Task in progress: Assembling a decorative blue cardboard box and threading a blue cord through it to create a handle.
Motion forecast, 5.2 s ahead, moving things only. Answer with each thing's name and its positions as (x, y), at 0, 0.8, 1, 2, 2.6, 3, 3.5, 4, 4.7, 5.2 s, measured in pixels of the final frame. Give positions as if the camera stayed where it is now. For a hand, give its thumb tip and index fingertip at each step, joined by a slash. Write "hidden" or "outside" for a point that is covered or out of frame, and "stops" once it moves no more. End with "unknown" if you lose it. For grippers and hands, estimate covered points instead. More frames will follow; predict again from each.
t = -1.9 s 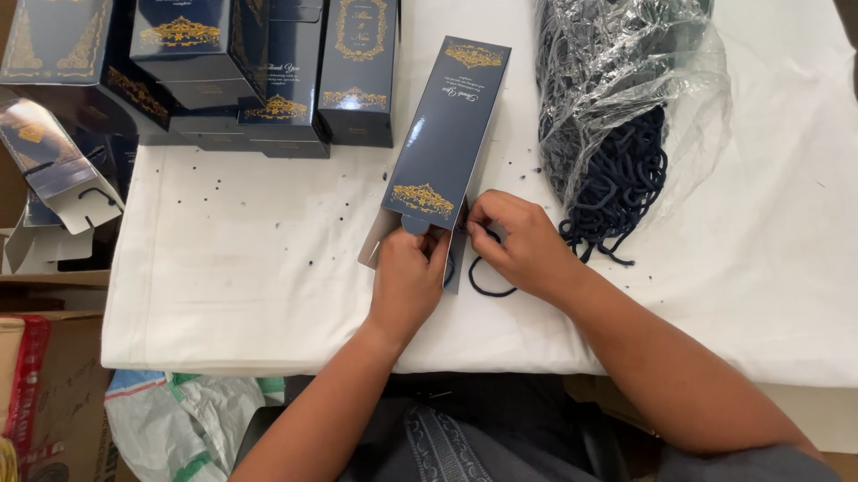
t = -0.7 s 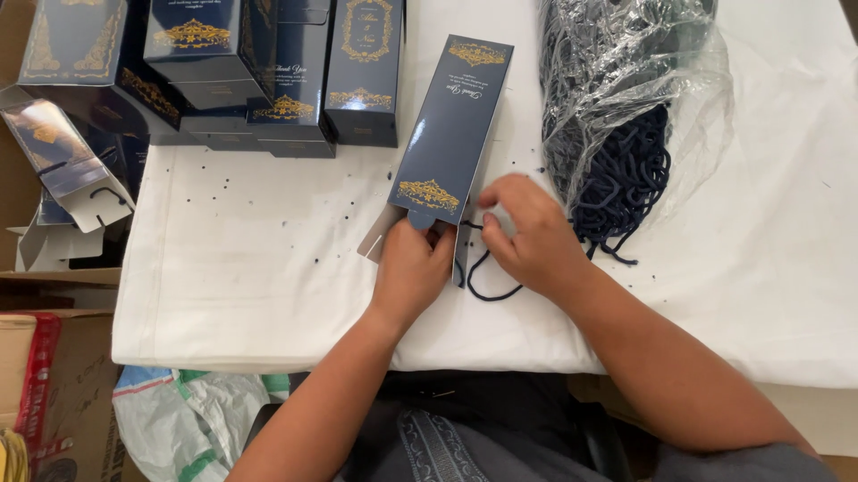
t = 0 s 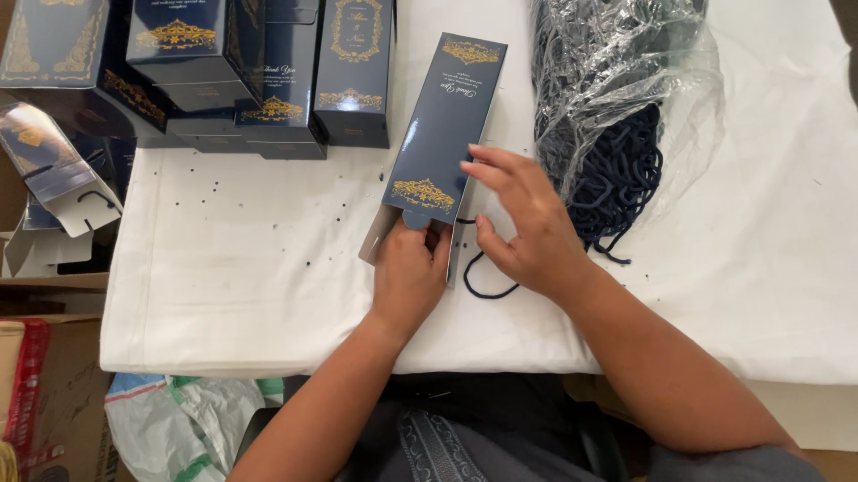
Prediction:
navy gift box with gold ornament: (446, 131) (446, 130) (447, 129) (451, 128) (453, 127) (455, 127) (463, 128) (474, 127) (457, 122) (472, 111)
dark blue handle cord: (473, 289) (472, 289) (474, 290) (474, 293) (475, 293) (476, 287) (494, 280) (447, 204) (421, 206) (442, 179)
left hand: (449, 223)/(440, 235) (448, 221)/(441, 237) (452, 226)/(443, 244) (449, 220)/(446, 239) (450, 218)/(448, 232) (453, 227)/(451, 240) (449, 236)/(449, 241) (434, 193)/(424, 184) (409, 157)/(363, 83) (416, 166)/(388, 92)
right hand: (481, 211)/(461, 164) (465, 220)/(468, 221) (466, 221)/(469, 223) (475, 217)/(426, 197) (476, 221)/(428, 197) (478, 219)/(430, 196) (481, 216)/(439, 195) (447, 245)/(449, 195) (439, 204)/(426, 216) (445, 185)/(442, 185)

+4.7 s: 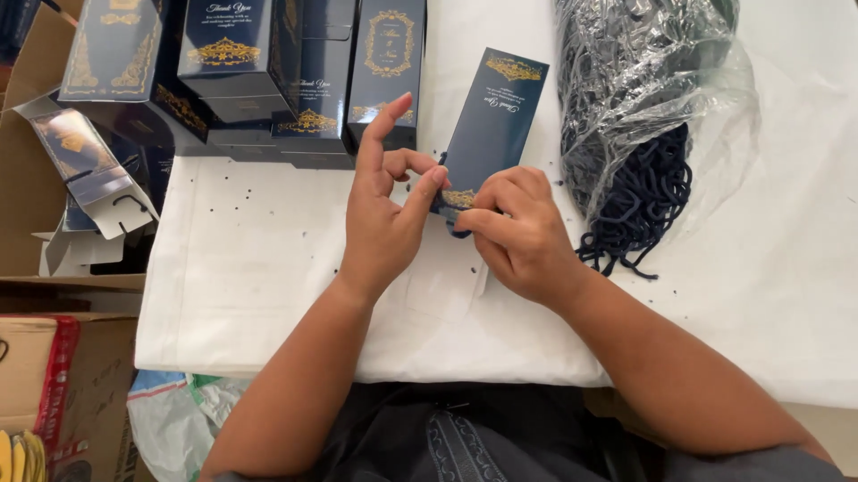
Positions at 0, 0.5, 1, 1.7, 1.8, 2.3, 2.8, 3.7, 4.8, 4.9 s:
navy gift box with gold ornament: (491, 137) (506, 126) stops
dark blue handle cord: (452, 218) (474, 192) (471, 200) (470, 207) (474, 211) (468, 206) (468, 203) (486, 203) (477, 200) (473, 198)
left hand: (442, 170)/(401, 99) (448, 179)/(424, 107) (457, 205)/(450, 118) (465, 221)/(473, 148) (474, 220)/(482, 146) (461, 212)/(448, 128) (456, 208)/(459, 132) (467, 200)/(462, 136) (463, 191)/(465, 194) (461, 189)/(463, 190)
right hand: (469, 216)/(456, 227) (476, 198)/(473, 197) (473, 200)/(477, 205) (475, 215)/(482, 221) (478, 214)/(484, 223) (475, 208)/(484, 217) (476, 212)/(476, 219) (480, 201)/(479, 195) (477, 199)/(476, 194) (483, 193)/(477, 188)

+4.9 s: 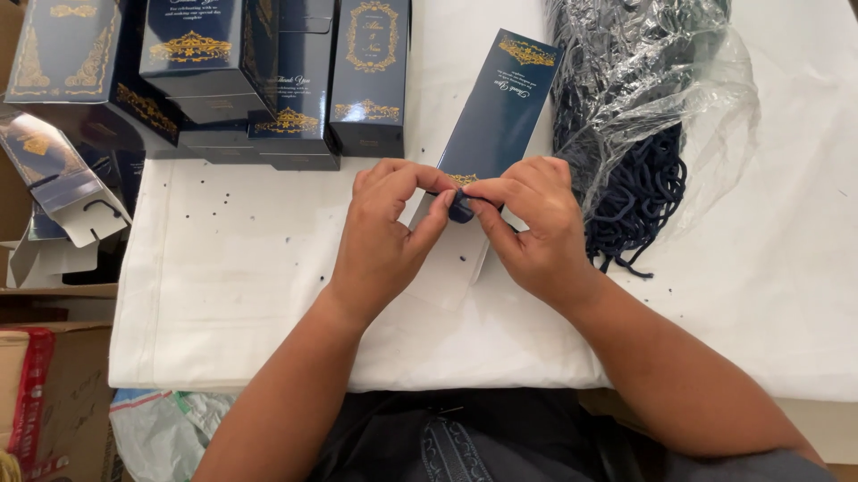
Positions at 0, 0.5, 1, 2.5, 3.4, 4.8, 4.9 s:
dark blue handle cord: (464, 202) (480, 207) (478, 211) (472, 209) (458, 222) (517, 230) (509, 224)
left hand: (451, 193)/(453, 193) (465, 199)/(464, 198) (474, 210)/(472, 214) (475, 208)/(473, 195) (455, 217)/(451, 213) (443, 230)/(470, 173) (453, 232)/(471, 154)
right hand: (474, 197)/(468, 191) (478, 204)/(476, 181) (484, 216)/(483, 208) (485, 202)/(476, 207) (479, 211)/(471, 220) (548, 199)/(541, 211) (530, 224)/(529, 233)

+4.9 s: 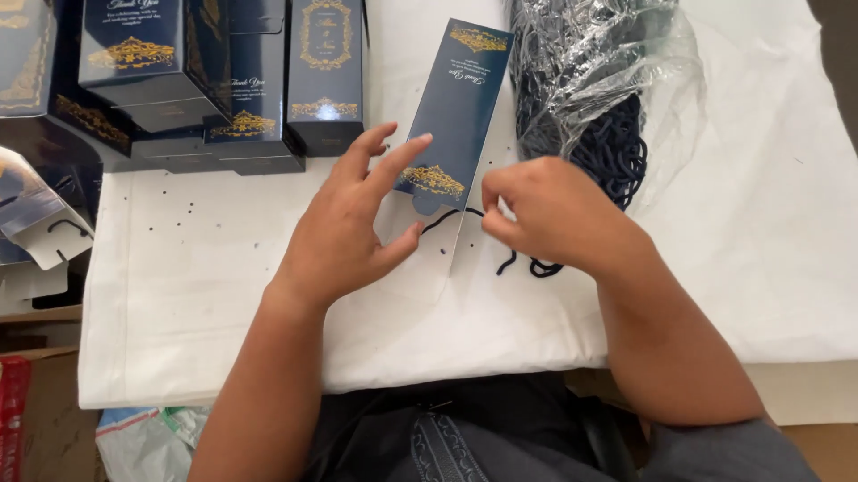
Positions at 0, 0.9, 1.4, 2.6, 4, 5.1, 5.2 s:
navy gift box with gold ornament: (454, 118) (465, 118) (413, 104) (472, 99) (456, 109) stops
dark blue handle cord: (476, 213) (486, 184) (442, 191) hidden (450, 172) (480, 177) (483, 178)
left hand: (418, 224)/(427, 144) (375, 175)/(372, 124) (374, 205)/(380, 187) (420, 187)/(435, 180) (445, 187)/(420, 159) (437, 185)/(416, 178) (440, 187)/(419, 180)
right hand: (497, 211)/(497, 221) (520, 130)/(534, 102) (467, 180)/(436, 167) (476, 229)/(469, 229) (462, 167)/(457, 165) stops

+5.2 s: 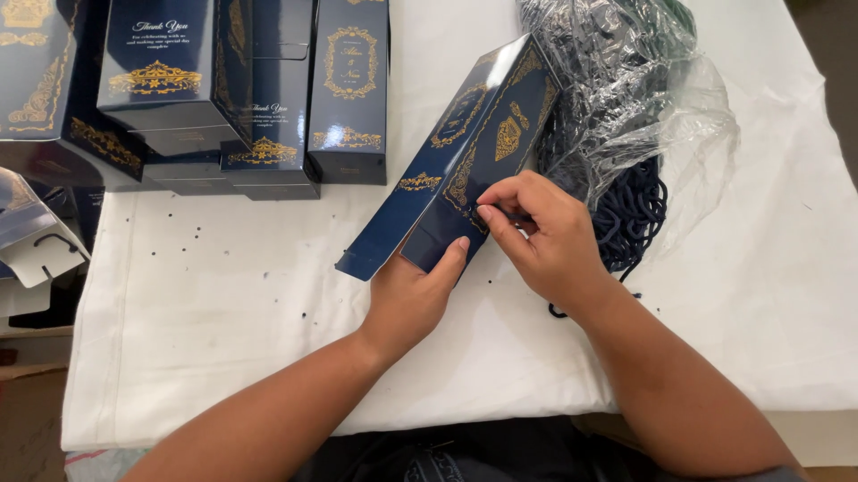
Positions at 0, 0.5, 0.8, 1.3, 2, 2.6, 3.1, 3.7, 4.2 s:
navy gift box with gold ornament: (477, 145) (471, 147) (469, 144) (460, 138) (463, 143) (468, 137) (475, 125) (464, 133) (463, 133)
dark blue handle cord: (509, 214) (509, 222) (507, 228) (498, 205) (502, 221) (514, 216) (507, 218) (486, 220) (510, 213)
left hand: (466, 223)/(439, 212) (474, 226)/(447, 223) (474, 227)/(450, 221) (456, 218)/(444, 206) (480, 226)/(452, 231) (461, 253)/(456, 256) (436, 244)/(448, 239) (369, 235)/(381, 231) (377, 243)/(386, 239)
right hand: (485, 204)/(483, 201) (481, 202)/(478, 204) (474, 209)/(474, 209) (479, 203)/(462, 199) (475, 206)/(477, 208) (485, 201)/(486, 208) (497, 197)/(504, 189) (483, 204)/(485, 198) (486, 196)/(481, 195)

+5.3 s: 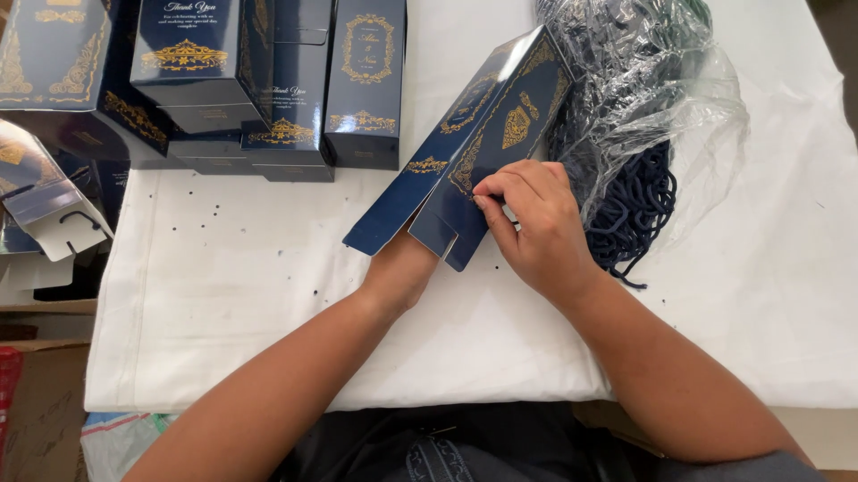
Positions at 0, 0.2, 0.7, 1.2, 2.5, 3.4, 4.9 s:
dark blue handle cord: (499, 202) (499, 202) (490, 195) (477, 200) (484, 209) (469, 217) (430, 224)
left hand: (390, 224)/(398, 219) (392, 223)/(399, 218) (448, 190)/(451, 187) (461, 182)/(463, 179) (465, 193)/(460, 205) (441, 227)/(438, 220) (401, 237)/(390, 229)
right hand: (477, 190)/(477, 195) (478, 190)/(479, 195) (482, 191)/(481, 188) (471, 188)/(473, 191) (471, 196)/(474, 200) (470, 194)/(473, 199) (465, 205)/(473, 144)

